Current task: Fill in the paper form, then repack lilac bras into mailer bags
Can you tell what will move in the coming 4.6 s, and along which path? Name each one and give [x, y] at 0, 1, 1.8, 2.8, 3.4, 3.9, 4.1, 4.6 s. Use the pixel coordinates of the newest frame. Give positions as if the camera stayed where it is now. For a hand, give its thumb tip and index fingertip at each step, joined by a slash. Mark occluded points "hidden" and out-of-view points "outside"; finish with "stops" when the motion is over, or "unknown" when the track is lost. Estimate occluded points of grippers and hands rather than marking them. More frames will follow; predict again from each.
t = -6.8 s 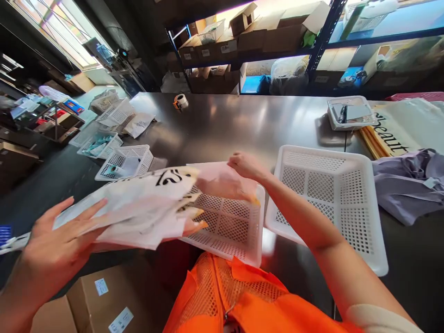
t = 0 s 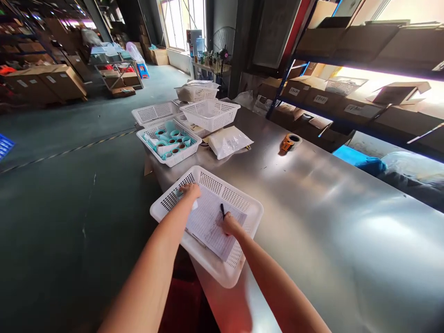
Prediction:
paper form with binder clip: [214, 222] hidden [298, 309] [299, 309] [295, 298] [295, 298] [296, 299] [291, 301]
black pen: [223, 214] hidden [310, 250] outside [198, 220] stops
white pen: hidden hidden [208, 245] [208, 245] [212, 246] [239, 277] [356, 299] [356, 290]
teal-backed label roll: [186, 195] [157, 212] [176, 215] stops
shallow white plastic basket: [207, 222] [205, 228] [200, 216] [200, 216] [196, 211] [173, 211] stops
left hand: [201, 194]/[196, 190] [171, 210]/[176, 201] outside outside [197, 237]/[189, 232] [234, 328]/outside [254, 324]/[263, 312] outside/[262, 318]

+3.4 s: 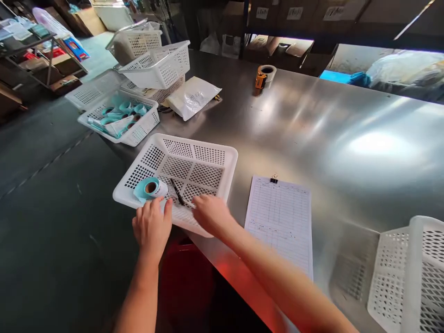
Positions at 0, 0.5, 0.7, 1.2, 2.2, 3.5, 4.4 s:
paper form with binder clip: [281, 222] [281, 222] [281, 221] [279, 224] [282, 222] [289, 238] [279, 225]
white pen: [190, 204] [211, 221] [336, 200] [339, 194] [355, 192] [366, 257] [331, 195]
shallow white plastic basket: [178, 181] [160, 189] stops
left hand: [169, 201]/[162, 199] [225, 263]/[232, 266] [248, 254]/[254, 242] [249, 263]/[256, 246] [250, 268]/[257, 244] outside [309, 228]/[306, 206]
right hand: [198, 209]/[196, 208] [206, 217]/[216, 212] [305, 184]/[314, 191] [304, 186]/[312, 195] [394, 196]/[349, 206] [329, 229]/[331, 240] [308, 190]/[313, 198]

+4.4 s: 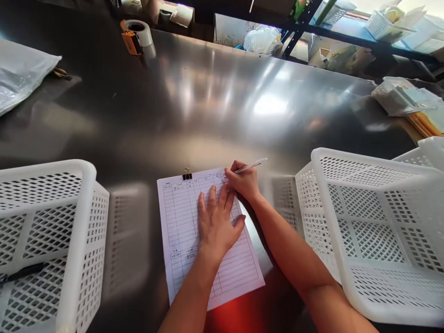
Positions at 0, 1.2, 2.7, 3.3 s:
paper form with binder clip: [207, 239] hidden outside hidden
white pen: [248, 166] [249, 169] outside hidden
right hand: [228, 169]/[234, 177] [229, 172]/[236, 178] outside/[285, 311] unknown

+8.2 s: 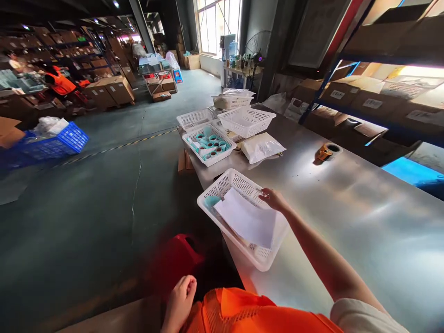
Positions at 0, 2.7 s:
white perforated plastic basket: [246, 121] [232, 142]
left hand: [192, 281]/[195, 285] [239, 160]/[249, 156]
right hand: [258, 195]/[259, 194] [259, 182]/[259, 183]

